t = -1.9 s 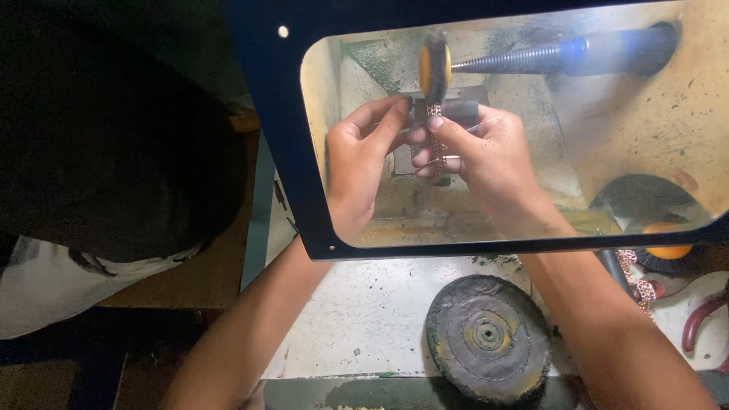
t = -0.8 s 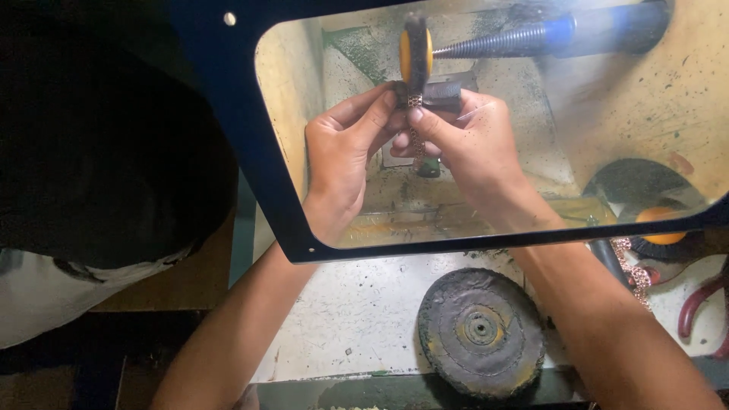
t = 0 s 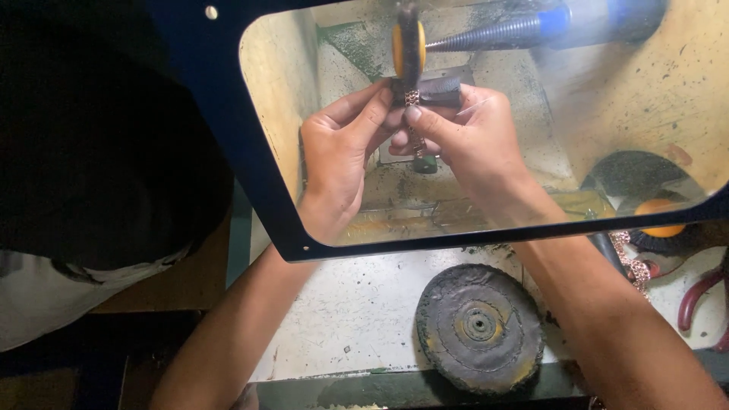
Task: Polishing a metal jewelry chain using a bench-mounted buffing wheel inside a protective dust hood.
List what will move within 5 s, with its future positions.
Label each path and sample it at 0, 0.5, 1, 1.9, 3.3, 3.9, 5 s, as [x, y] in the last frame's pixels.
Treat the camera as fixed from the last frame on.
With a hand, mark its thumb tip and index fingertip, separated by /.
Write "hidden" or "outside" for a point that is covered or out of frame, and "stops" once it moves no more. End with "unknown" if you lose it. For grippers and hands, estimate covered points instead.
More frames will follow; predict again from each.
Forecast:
rose-gold chain bracelet: [411, 100] [412, 101] [412, 103] [406, 96] [527, 282] [633, 320] [327, 322]
left hand: [395, 89]/[391, 79] [396, 91]/[391, 80] [386, 95]/[389, 77] [367, 91]/[393, 83] [489, 310]/[519, 288] [626, 339]/[653, 324] [303, 328]/[306, 317]
right hand: [401, 107]/[399, 109] [403, 112]/[401, 107] [407, 121]/[400, 103] [404, 104]/[396, 94] [627, 324]/[597, 298] outside [424, 352]/[418, 366]

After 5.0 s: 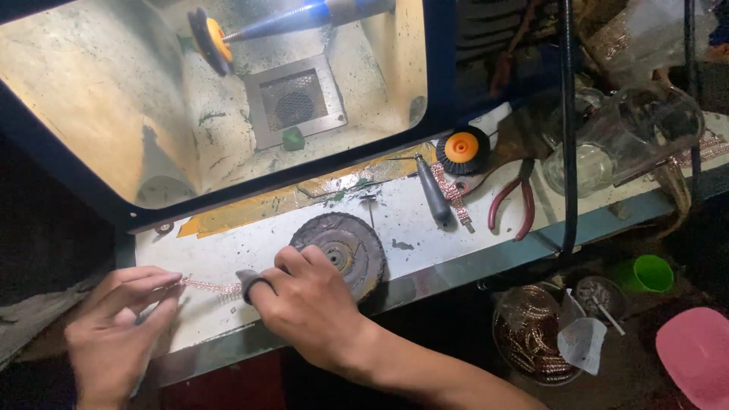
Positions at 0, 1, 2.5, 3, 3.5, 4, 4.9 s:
rose-gold chain bracelet: [451, 194] [451, 192] [318, 221] [305, 199] [306, 203] [271, 221] [270, 165]
green polishing compound lump: [293, 139] [293, 139] [293, 139] [293, 139] [291, 134] [290, 128] [241, 78]
left hand: [178, 291]/[177, 279] [168, 276]/[173, 265] [262, 197]/[269, 204] [277, 154]/[281, 139] [280, 159]/[286, 148] [245, 174]/[250, 168] [249, 129]/[251, 118]
right hand: [277, 283]/[271, 295] [457, 225]/[474, 199] [373, 249]/[383, 216] [330, 205]/[364, 204] [275, 148]/[279, 118] [266, 147]/[285, 108] [206, 91]/[247, 49]

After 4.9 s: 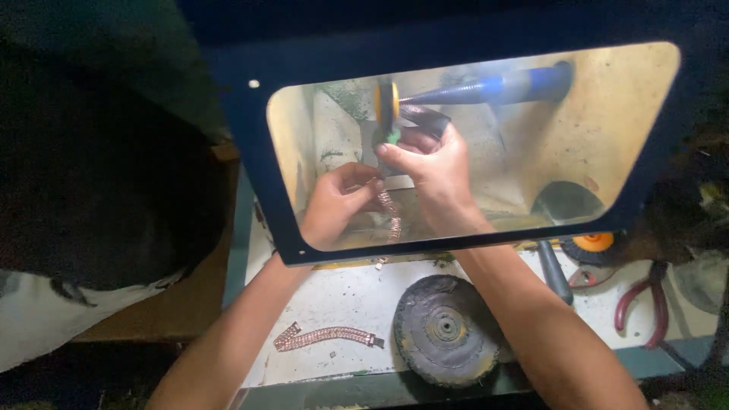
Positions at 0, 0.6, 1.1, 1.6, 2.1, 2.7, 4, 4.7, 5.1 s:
rose-gold chain bracelet: [394, 219] [396, 219] [401, 221] [401, 219] [386, 214] [383, 212] [399, 179] [385, 156] [392, 148]
green polishing compound lump: [392, 137] [417, 197] [422, 195] [422, 195] [422, 195] hidden hidden hidden hidden
left hand: [388, 184]/[385, 172] [384, 186]/[381, 177] [388, 188]/[386, 179] [391, 187]/[387, 178] [378, 182]/[374, 170] [377, 154]/[371, 147] [380, 137]/[377, 125] stops
right hand: [371, 148]/[408, 114] [412, 208]/[424, 189] [448, 242]/[465, 232] [466, 264]/[468, 260] [470, 253]/[484, 264] [361, 183]/[376, 173] [386, 139]/[386, 154] stops

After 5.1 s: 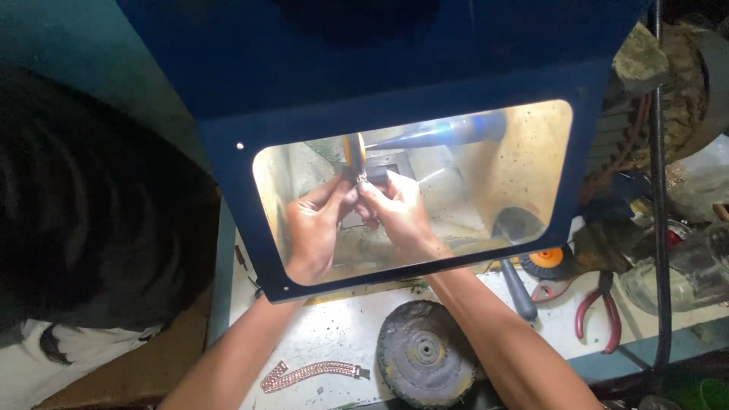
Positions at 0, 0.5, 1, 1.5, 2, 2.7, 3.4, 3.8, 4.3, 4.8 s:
rose-gold chain bracelet: [363, 188] [360, 185] [362, 191] [361, 206] [361, 204] [359, 200] [360, 199] [361, 204] [356, 203] [375, 267]
left hand: [350, 181]/[347, 169] [348, 180]/[344, 169] [349, 179]/[345, 168] [344, 179]/[342, 167] [344, 180]/[345, 167] [349, 189]/[345, 174] [350, 193]/[338, 175] [351, 196]/[334, 179] [351, 199]/[331, 181] [385, 278]/[367, 248]
right hand: [357, 182]/[358, 191] [358, 183]/[356, 186] [354, 185]/[354, 193] [355, 183]/[351, 188] [354, 188]/[352, 195] [354, 195]/[352, 201] [355, 214]/[353, 211] [352, 214]/[362, 197] [358, 205]/[374, 184] [387, 275]/[391, 266]

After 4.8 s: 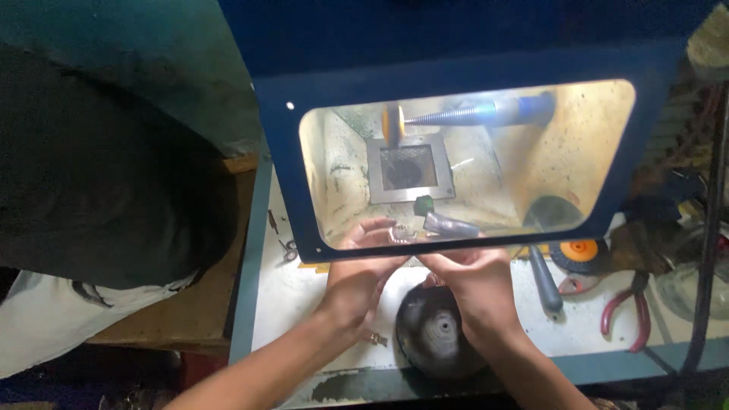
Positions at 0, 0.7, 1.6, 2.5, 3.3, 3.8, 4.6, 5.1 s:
rose-gold chain bracelet: [403, 241] [462, 398] outside outside outside outside [489, 391] [495, 401]
left hand: [413, 253]/[397, 223] outside/[453, 385] outside outside outside/[477, 402] outside/[473, 369] outside/[473, 346] outside/[472, 351]
right hand: [415, 251]/[420, 242] outside/[525, 361] outside outside [565, 408]/outside outside outside/[558, 342] outside

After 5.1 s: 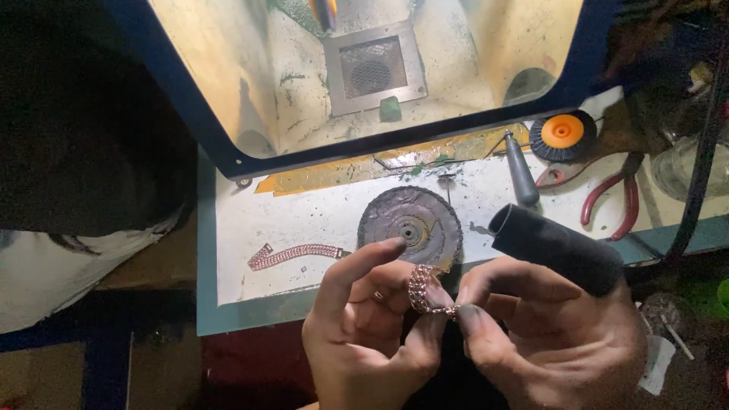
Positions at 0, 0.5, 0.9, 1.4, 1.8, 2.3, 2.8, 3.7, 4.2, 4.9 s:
rose-gold chain bracelet: [423, 294] [428, 293] [426, 287] [426, 281] [431, 284] [429, 275] [413, 252] [413, 250] [375, 185] [336, 70]
left hand: [447, 306]/[398, 245] [450, 299]/[408, 259] [444, 306]/[409, 243] [441, 309]/[405, 218] [439, 311]/[379, 193] [442, 300]/[368, 181] [404, 255]/[376, 184] [383, 235]/[393, 209] [357, 162]/[371, 158] [314, 27]/[318, 22]
right hand: [463, 310]/[481, 303] [468, 307]/[494, 246] [466, 306]/[494, 279] [466, 310]/[517, 228] [475, 323]/[483, 273] [499, 283]/[475, 257] [445, 273]/[487, 197] [438, 285]/[474, 204] [370, 205]/[364, 207] [324, 38]/[322, 47]

